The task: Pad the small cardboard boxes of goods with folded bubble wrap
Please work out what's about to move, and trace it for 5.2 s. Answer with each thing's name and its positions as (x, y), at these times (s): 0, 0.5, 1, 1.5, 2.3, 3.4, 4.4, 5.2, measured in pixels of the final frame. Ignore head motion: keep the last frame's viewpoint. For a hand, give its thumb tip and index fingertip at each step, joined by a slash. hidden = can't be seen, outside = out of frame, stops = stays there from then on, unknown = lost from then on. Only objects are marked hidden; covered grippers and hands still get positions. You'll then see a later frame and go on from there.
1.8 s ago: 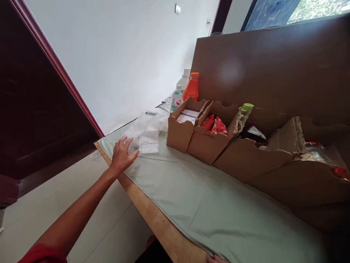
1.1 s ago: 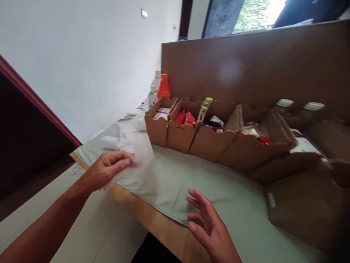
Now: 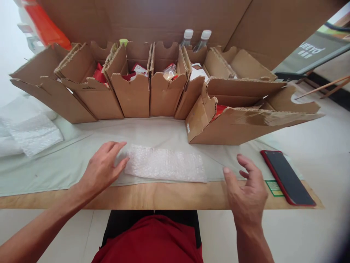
narrow bubble wrap sheet: (166, 164) (164, 166) (165, 164) (171, 175) (161, 161) (162, 159) (165, 158) (175, 189)
left hand: (127, 156)/(128, 144) (144, 170)/(148, 155) (131, 157)/(129, 142) (131, 155)/(133, 153) (151, 187)/(160, 170) (149, 167)/(154, 156) (152, 171)/(153, 160) (178, 192)/(181, 195)
right hand: (220, 165)/(230, 155) (164, 175)/(163, 156) (201, 163)/(199, 153) (201, 177)/(201, 168) (184, 183)/(175, 170) (173, 169)/(168, 162) (169, 161)/(165, 157) (187, 193)/(179, 186)

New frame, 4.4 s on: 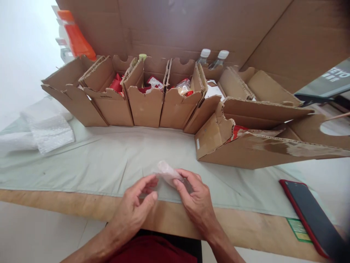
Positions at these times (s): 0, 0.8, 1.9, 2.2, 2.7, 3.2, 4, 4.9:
narrow bubble wrap sheet: (170, 175) (178, 213) (339, 136) (244, 146) (227, 147) stops
cardboard box of snack packets: (265, 137) (265, 137) (287, 148) (285, 148) (277, 139) (264, 149) (209, 180) hidden
left hand: (155, 188)/(157, 175) (181, 217)/(185, 221) (233, 156)/(251, 160) (234, 156)/(253, 159) (213, 153)/(239, 135) (227, 173)/(220, 143) (175, 207)/(175, 183) outside/(259, 220)
right hand: (174, 179)/(170, 174) (192, 221)/(183, 211) outside (256, 139)/(248, 141) (334, 130)/(309, 127) (299, 175)/(287, 167) (247, 210)/(242, 202) unknown

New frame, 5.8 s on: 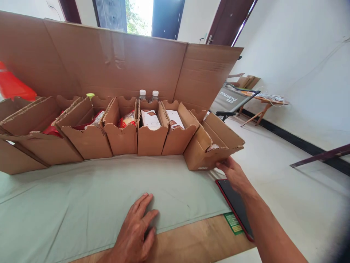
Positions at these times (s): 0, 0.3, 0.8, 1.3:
cardboard box of snack packets: (212, 145) (206, 133) stops
right hand: (214, 162)/(214, 154) (206, 150)/(206, 144) (204, 148)/(204, 145) (202, 145)/(202, 145)

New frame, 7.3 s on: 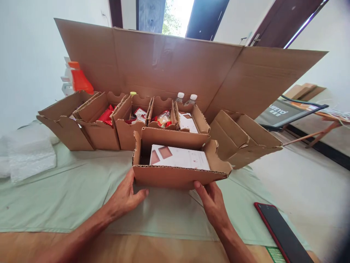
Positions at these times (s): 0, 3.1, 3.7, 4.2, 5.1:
wide bubble wrap sheet: (32, 157) (107, 205) (116, 214) (118, 250) (132, 236)
left hand: (146, 189)/(147, 169) (115, 217)/(121, 219) (102, 229)/(111, 224) (117, 186)/(121, 179) outside/(108, 257)
right hand: (195, 180)/(193, 176) (182, 228)/(180, 211) (146, 225)/(139, 210) (160, 225)/(154, 218) outside/(160, 253)

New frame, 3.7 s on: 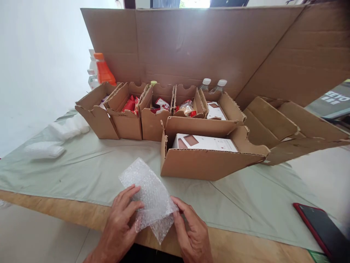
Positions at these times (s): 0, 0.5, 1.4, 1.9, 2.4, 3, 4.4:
wide bubble wrap sheet: (149, 197) (157, 228) (163, 219) (169, 227) (172, 207) (172, 217) (136, 193)
left hand: (136, 208)/(144, 205) (151, 172)/(154, 166) (119, 248)/(143, 232) (131, 225)/(137, 229) (138, 206)/(139, 191) (132, 218)/(145, 215) (130, 216)/(138, 201)
right hand: (176, 210)/(168, 197) (190, 212)/(181, 205) (208, 254)/(189, 237) (202, 245)/(201, 225) (203, 229)/(208, 208) (210, 232)/(200, 228) (154, 210)/(149, 194)

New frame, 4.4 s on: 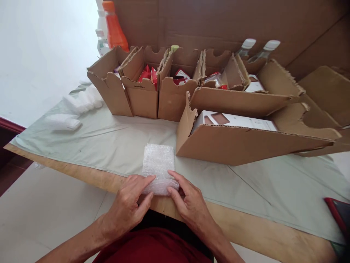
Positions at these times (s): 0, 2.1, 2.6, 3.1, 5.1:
cardboard box with white carton: (243, 131) (243, 131) (229, 134) (231, 134) (201, 128)
wide bubble wrap sheet: (159, 169) (246, 198) (212, 105) (201, 112) (169, 123)
left hand: (149, 189)/(157, 177) (203, 196)/(199, 148) (194, 141)/(194, 109) (192, 144)/(186, 109) (190, 167)/(172, 131)
right hand: (171, 186)/(166, 172) (283, 220)/(246, 195) (227, 107)/(223, 113) (211, 123)/(183, 101) (282, 169)/(270, 142)

